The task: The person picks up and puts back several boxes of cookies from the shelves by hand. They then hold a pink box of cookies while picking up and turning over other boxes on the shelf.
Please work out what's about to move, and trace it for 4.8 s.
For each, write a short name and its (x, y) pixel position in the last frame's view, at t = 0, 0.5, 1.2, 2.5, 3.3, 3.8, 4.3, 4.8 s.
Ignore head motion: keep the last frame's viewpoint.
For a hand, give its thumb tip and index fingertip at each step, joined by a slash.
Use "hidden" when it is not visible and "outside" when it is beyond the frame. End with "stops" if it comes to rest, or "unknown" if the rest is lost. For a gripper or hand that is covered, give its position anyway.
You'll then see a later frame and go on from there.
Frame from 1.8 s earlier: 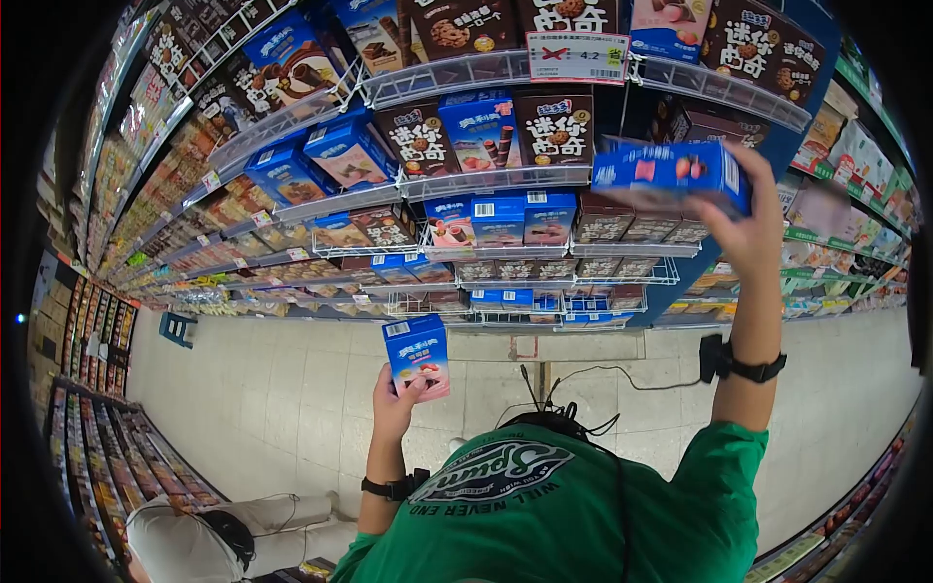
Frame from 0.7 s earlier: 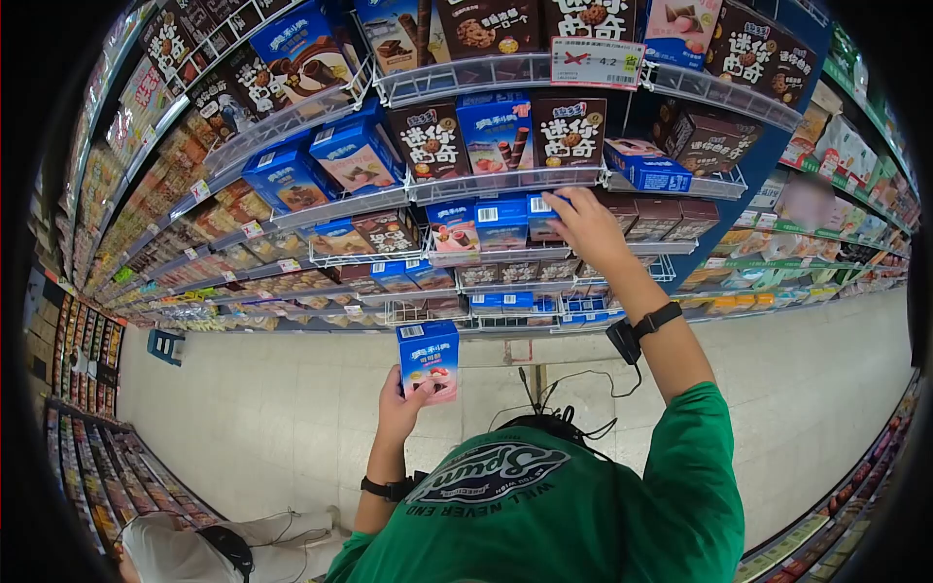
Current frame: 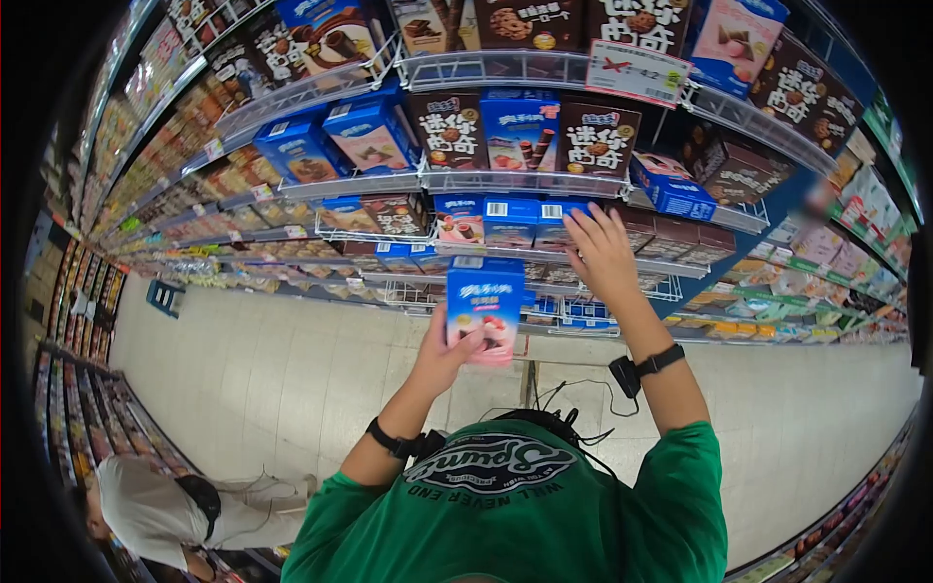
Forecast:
blue and pink strawberry Oreo box: (484, 309) (595, 264) (660, 229) (463, 300) (434, 297) (420, 283) (383, 284) (387, 288)
blue Oreo wafer roll box: (672, 187) (679, 147) (665, 189) stops
blue Oreo box with pink front: (561, 224) (562, 225) (564, 225) (564, 225) (561, 244) (558, 222) stops
left hand: (478, 332)/(468, 303) (577, 295)/(561, 254) (622, 226)/(630, 218) (445, 303)/(457, 291) (417, 301)/(431, 283) (405, 292)/(411, 273) (370, 294)/(375, 276) (375, 296)/(381, 278)
right hand: (575, 249)/(566, 218) (709, 184)/(713, 152) (681, 195)/(675, 158) (577, 247)/(574, 212) (571, 264)/(575, 234) (561, 240)/(570, 203) (553, 246)/(556, 216) (515, 139)/(505, 76)

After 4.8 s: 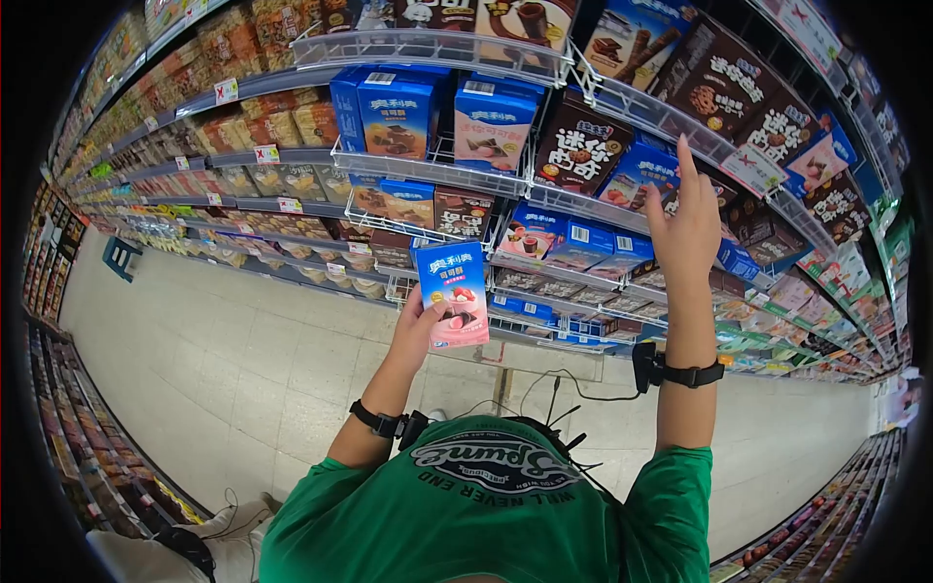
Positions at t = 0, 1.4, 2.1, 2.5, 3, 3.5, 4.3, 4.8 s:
blue and pink strawberry Oreo box: (453, 294) (509, 267) (564, 219) (554, 220) (546, 222) (542, 225) (543, 240) (546, 241)
blue Oreo wafer roll box: (639, 176) (638, 178) (653, 181) (673, 209) (650, 185) (658, 182) (646, 181) (634, 180)
left hand: (442, 302)/(444, 281) (492, 279)/(496, 252) (553, 218)/(556, 207) (543, 217)/(546, 204) (533, 223)/(540, 206) (530, 223)/(535, 216) (531, 237)/(534, 226) (534, 238)/(538, 228)
right hand: (656, 189)/(681, 139) (651, 189)/(668, 152) (668, 187)/(680, 153) (701, 233)/(717, 201) (677, 208)/(688, 169) (685, 203)/(691, 163) (660, 199)/(676, 162) (642, 196)/(657, 159)

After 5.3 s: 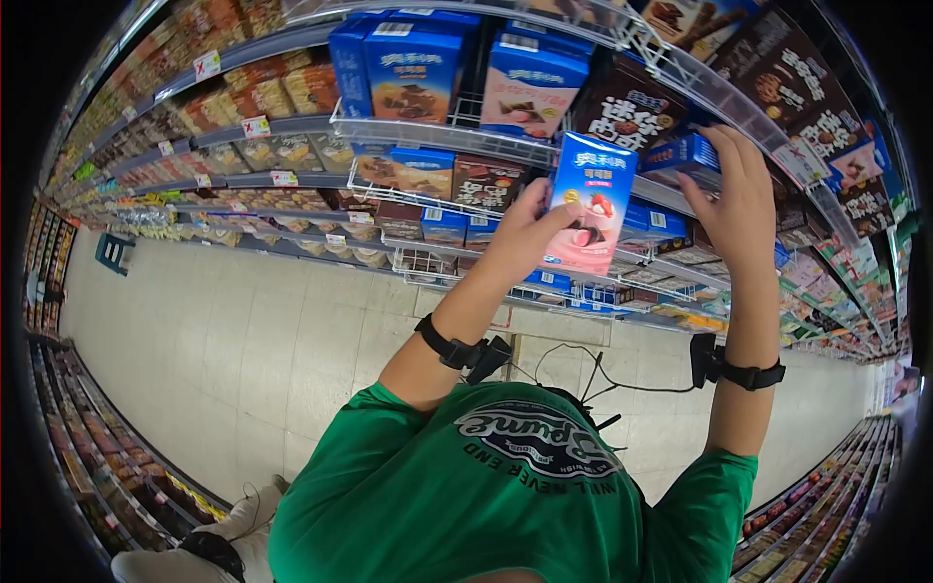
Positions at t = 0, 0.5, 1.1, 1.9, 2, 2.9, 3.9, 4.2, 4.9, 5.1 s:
blue and pink strawberry Oreo box: (589, 206) (572, 221) (558, 232) (557, 221) (558, 222) (586, 339) (452, 336) (444, 330) (451, 329) (444, 334)
brown mini cookie box: (633, 109) (633, 109) (633, 109) (621, 136) (622, 140) (646, 297) (466, 263) (463, 257) (473, 255) (463, 257)
pink mini Oreo cocoa crisp box: (531, 87) (531, 87) (531, 87) (531, 87) (531, 87) (531, 87) (518, 88) (612, 102) (525, 73) (522, 82)
left hand: (577, 205)/(575, 194) (558, 230)/(558, 210) (545, 236)/(546, 217) (546, 234)/(540, 214) (545, 234)/(541, 213) (555, 352)/(579, 311) (431, 350)/(435, 320) (425, 348)/(432, 308) (429, 345)/(438, 311) (422, 348)/(429, 317)
right hand: (691, 174)/(705, 127) (699, 166)/(709, 120) (629, 138)/(647, 75) (637, 154)/(636, 90) (643, 172)/(620, 104) (676, 317)/(711, 270) (542, 111)/(576, 61) (657, 141)/(702, 93) (559, 115)/(573, 59) (555, 95)/(582, 53)

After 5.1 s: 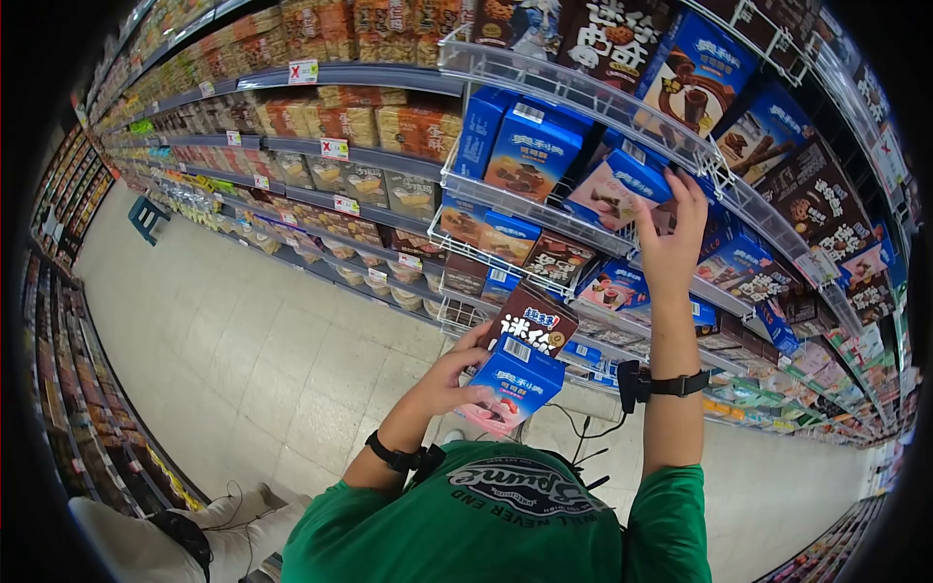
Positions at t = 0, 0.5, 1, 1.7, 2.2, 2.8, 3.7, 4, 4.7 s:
blue and pink strawberry Oreo box: (510, 386) (493, 387) (480, 378) (393, 297) (366, 285) (353, 286) (363, 296) (371, 301) (506, 356)
brown mini cookie box: (532, 322) (512, 323) (498, 322) (423, 253) (410, 256) (405, 258) (416, 274) (426, 285) (551, 318)
left hand: (490, 395)/(497, 370) (473, 396)/(484, 367) (466, 386)/(472, 358) (379, 304)/(402, 279) (350, 287)/(379, 271) (334, 284)/(364, 271) (343, 290)/(369, 278) (353, 295)/(374, 283) (488, 352)/(509, 338)
right hand: (639, 200)/(667, 169) (596, 193)/(649, 167) (629, 230)/(676, 200) (505, 156)/(535, 124) (470, 138)/(517, 113) (472, 133)/(512, 109) (471, 117)/(493, 91) (454, 134)/(479, 93) (710, 307)/(737, 305)

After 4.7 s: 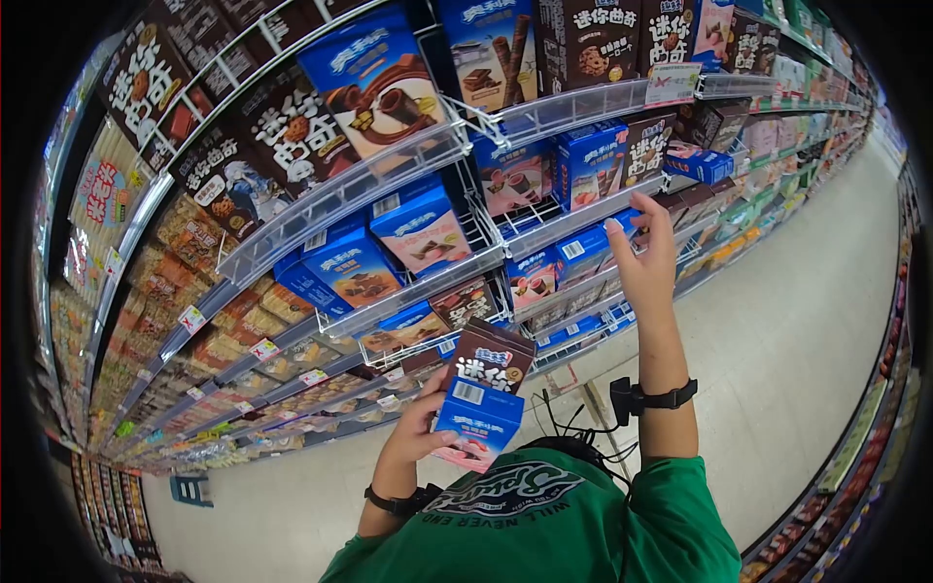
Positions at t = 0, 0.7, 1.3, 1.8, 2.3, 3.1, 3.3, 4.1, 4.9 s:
blue and pink strawberry Oreo box: (475, 424) (492, 436) (460, 433) (471, 437) (491, 423) (588, 389) (567, 419) (630, 396) (737, 210)
brown mini cookie box: (490, 361) (490, 374) (463, 373) (477, 378) (496, 362) (621, 316) (655, 363) (804, 258) (753, 124)
left hand: (455, 436)/(468, 407) (476, 449)/(477, 423) (443, 444)/(450, 417) (455, 447)/(461, 422) (475, 434)/(480, 408) (559, 390)/(576, 364) (542, 411)/(575, 353) (617, 402)/(614, 373) (744, 225)/(721, 205)
right hand: (609, 227)/(634, 197) (564, 185)/(617, 134) (490, 216)/(529, 156) (529, 205)/(558, 169) (569, 213)/(592, 183) (648, 345)/(656, 282) (674, 338)/(677, 296) (820, 264)/(833, 248) (758, 133)/(760, 108)

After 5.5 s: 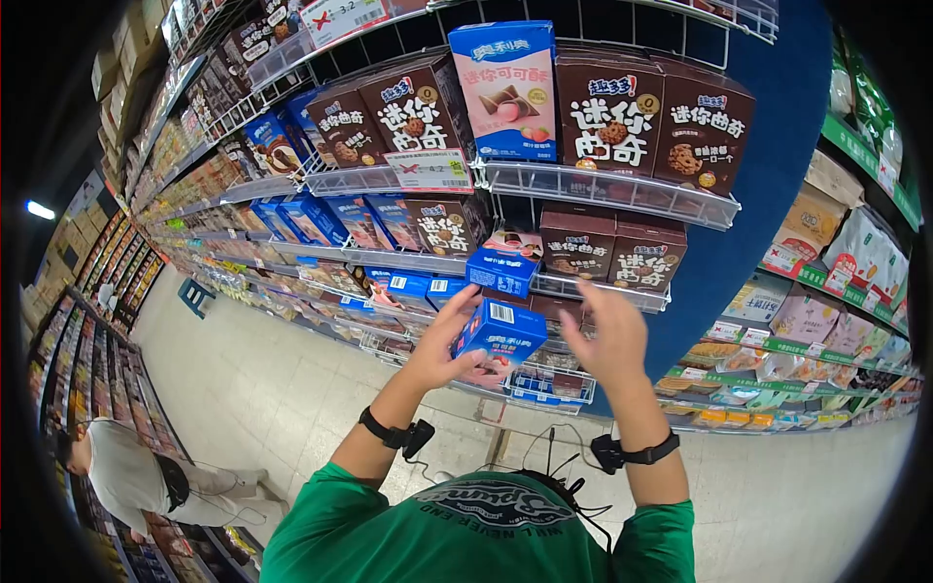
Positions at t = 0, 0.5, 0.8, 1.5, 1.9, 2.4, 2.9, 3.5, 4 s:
blue and pink strawberry Oreo box: (499, 343) (424, 375) (403, 368) (376, 354) (372, 352) (405, 358) (496, 325) (508, 322) (509, 318)
blue Oreo wafer roll box: (504, 264) (509, 261) (506, 241) (515, 235) (506, 236) (482, 244) (488, 257) stops
pink mini Oreo cocoa crisp box: (507, 92) (507, 92) (507, 92) (507, 92) (507, 92) (507, 92) (507, 92) (509, 90) (482, 29)
left hand: (482, 355)/(483, 322) (410, 379)/(416, 359) (380, 364)/(396, 347) (360, 348)/(375, 335) (358, 346)/(374, 335) (389, 351)/(408, 340) (481, 334)/(499, 289) (493, 328)/(509, 285) (493, 326)/(514, 282)
right hand: (567, 317)/(577, 281) (520, 289)/(527, 257) (517, 251)/(531, 225) (536, 236)/(543, 206) (520, 254)/(518, 217) (487, 263)/(482, 241) (480, 219)/(484, 196) (489, 88)/(491, 24) (471, 16)/outside

